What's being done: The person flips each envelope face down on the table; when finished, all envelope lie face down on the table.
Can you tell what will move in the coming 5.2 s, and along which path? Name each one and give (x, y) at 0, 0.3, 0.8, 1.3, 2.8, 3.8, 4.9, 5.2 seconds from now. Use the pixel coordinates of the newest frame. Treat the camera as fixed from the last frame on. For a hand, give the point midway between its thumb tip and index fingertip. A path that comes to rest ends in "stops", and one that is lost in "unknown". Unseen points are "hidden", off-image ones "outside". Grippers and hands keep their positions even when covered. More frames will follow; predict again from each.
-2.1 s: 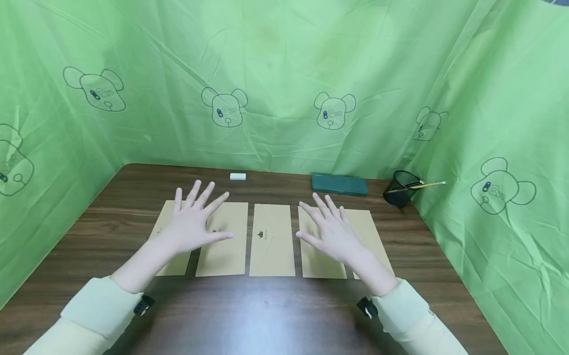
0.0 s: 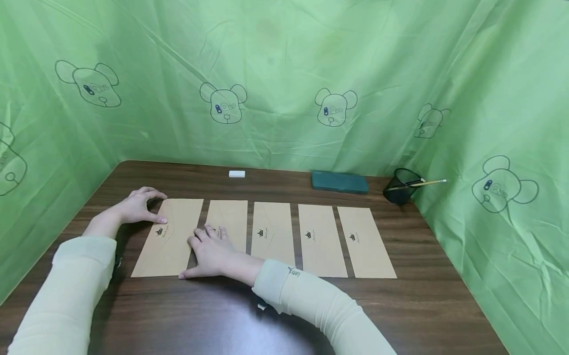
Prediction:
left hand: (162, 210) (161, 210) (159, 203) (161, 195) (187, 191) (193, 201) (207, 208) (208, 211)
right hand: (178, 260) (179, 261) (181, 260) (179, 254) (182, 252) (187, 259) (227, 259) (233, 261)

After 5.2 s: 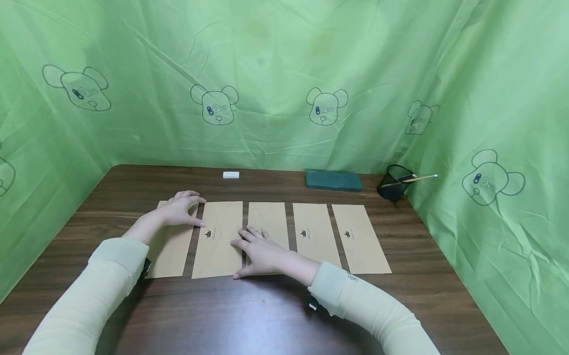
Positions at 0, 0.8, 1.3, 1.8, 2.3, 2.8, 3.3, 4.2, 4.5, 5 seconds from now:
brown paper envelope: (220, 237) (220, 235) (220, 230) (224, 233) (231, 230) (227, 229) (222, 229) (217, 235) stops
left hand: (202, 213) (200, 205) (205, 195) (221, 192) (223, 187) (206, 191) (210, 200) (211, 213) (210, 214) (220, 209)
right hand: (229, 261) (228, 255) (219, 236) (219, 223) (230, 221) (232, 225) (232, 236) (227, 244) (228, 244) (240, 243)

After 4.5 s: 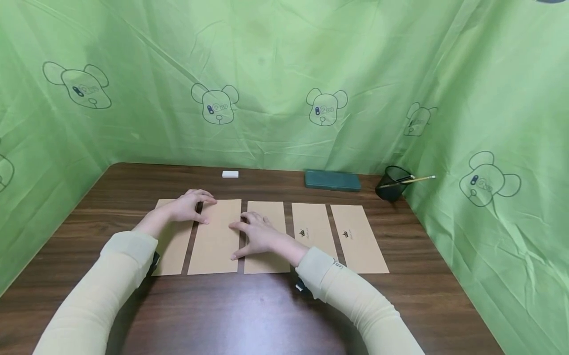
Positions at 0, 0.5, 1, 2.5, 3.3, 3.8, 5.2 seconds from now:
brown paper envelope: (266, 236) (266, 236) (266, 236) (267, 236) (269, 235) (274, 222) (274, 224)
left hand: (209, 212) (219, 208) (240, 204) (249, 212) (251, 203) (255, 192) (258, 196)
right hand: (227, 242) (239, 242) (262, 241) (275, 253) (271, 245) (268, 228) (284, 227)

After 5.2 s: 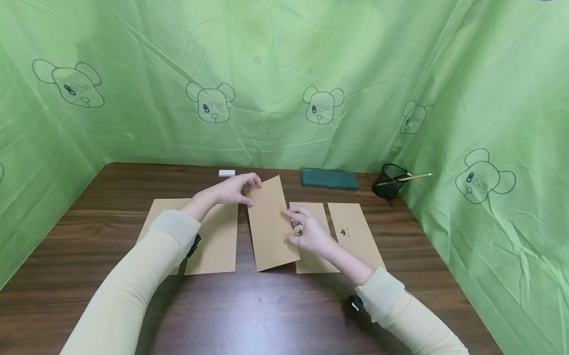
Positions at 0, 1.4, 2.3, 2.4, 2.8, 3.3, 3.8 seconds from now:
brown paper envelope: (271, 223) (265, 233) stops
left hand: (255, 196) (255, 210) (280, 199) (285, 200) (294, 207) (295, 214) (293, 210)
right hand: (281, 226) (278, 244) (313, 230) (318, 231) (325, 245) (324, 252) (324, 252)

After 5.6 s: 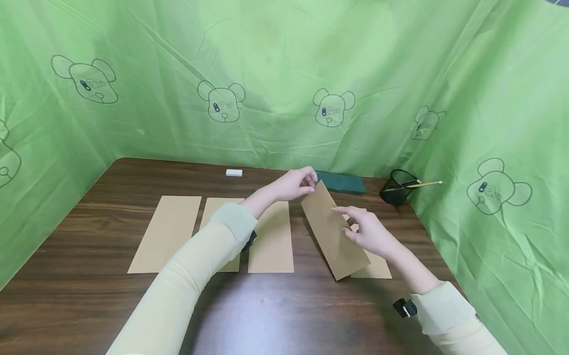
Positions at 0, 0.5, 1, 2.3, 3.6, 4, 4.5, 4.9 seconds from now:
brown paper envelope: (334, 229) (334, 228) (326, 233) (319, 237) stops
left hand: (314, 186) (310, 203) (309, 212) (307, 218) (341, 250) (341, 249) (343, 230) (345, 222)
right hand: (338, 220) (346, 220) (335, 232) (332, 235) (358, 220) (361, 214) (371, 213) (367, 214)

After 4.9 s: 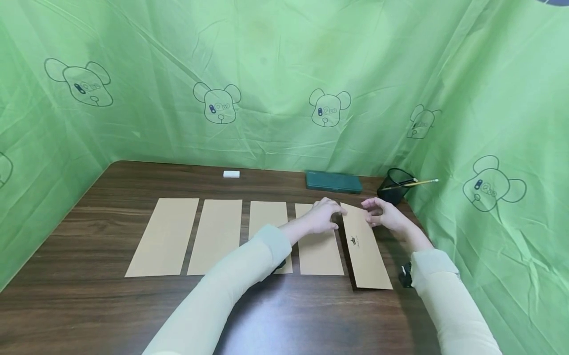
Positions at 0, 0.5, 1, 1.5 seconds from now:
left hand: (343, 222) (343, 216) (346, 209) (353, 215)
right hand: (365, 213) (361, 222) (354, 227) (370, 222)

